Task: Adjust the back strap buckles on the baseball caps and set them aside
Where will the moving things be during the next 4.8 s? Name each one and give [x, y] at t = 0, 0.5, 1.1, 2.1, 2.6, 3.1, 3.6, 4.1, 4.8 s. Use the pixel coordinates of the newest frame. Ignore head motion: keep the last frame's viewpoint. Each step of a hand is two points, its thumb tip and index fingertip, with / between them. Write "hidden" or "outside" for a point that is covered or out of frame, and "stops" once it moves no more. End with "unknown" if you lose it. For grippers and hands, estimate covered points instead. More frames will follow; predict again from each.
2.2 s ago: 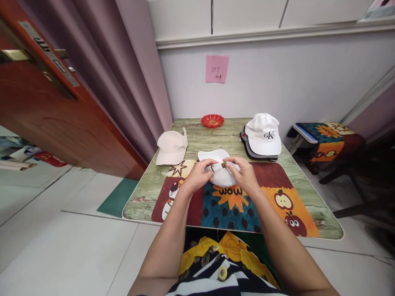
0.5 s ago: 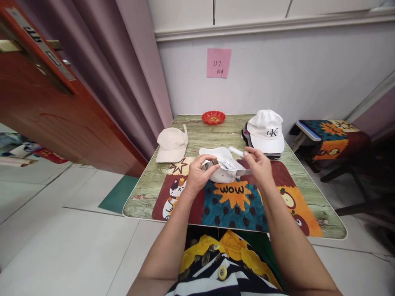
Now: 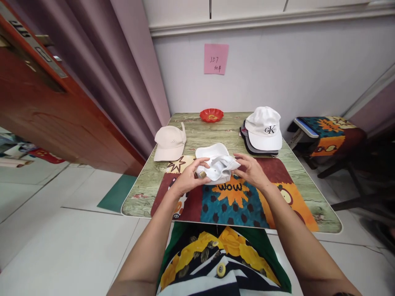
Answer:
white cap with small polo logo: [218, 164] [217, 152] [221, 169] [178, 148] [165, 141] [167, 140] stops
white CK cap: [264, 128] [264, 128] [264, 128] [264, 128] [264, 128] [264, 128] [264, 128] [261, 127] [253, 122]
left hand: [210, 180]/[209, 161] [190, 148]/[192, 145] [200, 184]/[204, 180] unknown
right hand: [233, 172]/[230, 164] [237, 149]/[230, 144] [243, 153]/[229, 152] [235, 157]/[224, 155] [235, 157]/[225, 155] [234, 158]/[224, 156] [229, 151]/[225, 153] [262, 112]/[275, 107] [266, 103]/[268, 111]

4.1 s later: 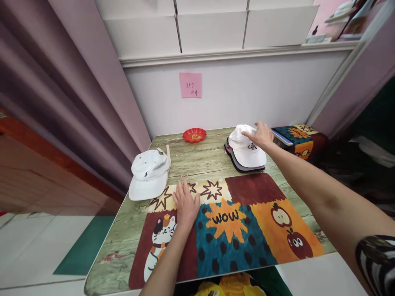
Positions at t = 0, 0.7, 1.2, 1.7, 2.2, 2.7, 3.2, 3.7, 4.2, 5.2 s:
white CK cap: [246, 145] [238, 145] [224, 162] [212, 188] [212, 189] [211, 188] [213, 186] [216, 187] [222, 215] [148, 176]
left hand: [196, 193]/[185, 181] [202, 189]/[200, 185] [208, 170]/[204, 169] [202, 194]/[201, 193] [215, 194]/[216, 192] [214, 196]/[210, 197] [196, 204]/[199, 195] [189, 183]/[192, 175] [191, 198]/[199, 193] [134, 182]/[131, 183]
right hand: [244, 133]/[255, 127] [248, 129]/[250, 135] unknown

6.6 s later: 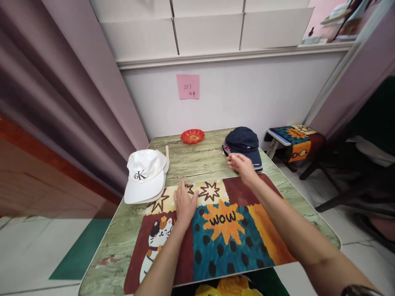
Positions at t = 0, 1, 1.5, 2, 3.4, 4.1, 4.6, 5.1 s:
navy blue cap: [244, 146] [231, 161] [224, 170] [212, 172] [206, 182] [209, 182] [214, 182] [214, 188]
left hand: [196, 192]/[185, 182] [196, 192]/[187, 182] [183, 172]/[199, 178] [195, 178]/[194, 173] [210, 181]/[207, 183] [188, 186]/[193, 182] [198, 185]/[201, 180] [193, 188]/[201, 190]

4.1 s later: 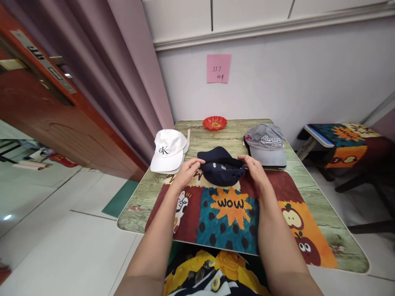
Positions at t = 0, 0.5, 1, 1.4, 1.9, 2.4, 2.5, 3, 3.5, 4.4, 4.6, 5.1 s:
navy blue cap: [222, 167] [227, 168] [225, 173] [210, 143] [165, 148] stops
left hand: [201, 165]/[206, 163] [210, 166]/[214, 161] [205, 168]/[212, 171] [194, 153]/[193, 153] [158, 164]/[156, 165] [159, 170]/[159, 172] [159, 170]/[159, 173] [181, 174]/[183, 183] [198, 179]/[199, 189] stops
right hand: [244, 158]/[239, 156] [241, 163]/[240, 158] [247, 154]/[241, 153] [244, 157]/[235, 157] [239, 159]/[232, 160] [240, 159]/[232, 160] [239, 159]/[233, 160] [247, 161]/[247, 161] [271, 167]/[273, 167] unknown

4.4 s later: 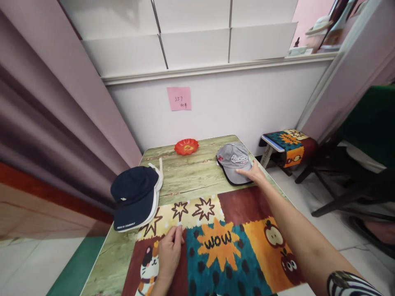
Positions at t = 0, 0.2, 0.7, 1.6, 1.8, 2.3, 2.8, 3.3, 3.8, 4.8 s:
gray Always cap: [235, 162] [235, 162] [235, 163] [227, 154] [212, 175] [196, 176] [196, 189] stops
left hand: [181, 228]/[181, 242] [182, 227]/[182, 241] [183, 227]/[183, 238] [191, 210]/[193, 216] [176, 185]/[195, 190] [177, 174]/[179, 172] [191, 195]/[190, 193] [190, 191]/[196, 190] [193, 191]/[192, 194] [196, 192]/[195, 188]

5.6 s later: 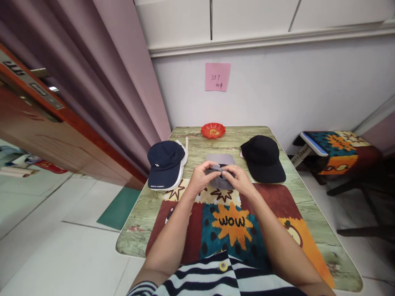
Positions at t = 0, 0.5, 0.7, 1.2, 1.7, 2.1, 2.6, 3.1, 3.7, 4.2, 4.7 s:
gray Always cap: [220, 171] [222, 171] [219, 174] [221, 177] [223, 189] [225, 188] [177, 128] [162, 159] [163, 163] stops
left hand: [221, 173]/[218, 168] [215, 171]/[210, 165] [211, 178]/[207, 162] [206, 183]/[214, 179] [200, 165]/[204, 165] [205, 196]/[207, 197] [160, 143]/[158, 137] [149, 173]/[148, 169] [151, 178]/[149, 177] [175, 172]/[150, 165] [206, 186]/[196, 170]
right hand: [225, 171]/[221, 169] [242, 163]/[235, 168] [230, 179]/[228, 167] [239, 181]/[233, 177] [236, 169]/[234, 166] [236, 178]/[233, 174] [238, 178]/[231, 177] [235, 179]/[230, 177] [235, 180]/[230, 178] [235, 180]/[231, 177] [247, 165]/[246, 164]

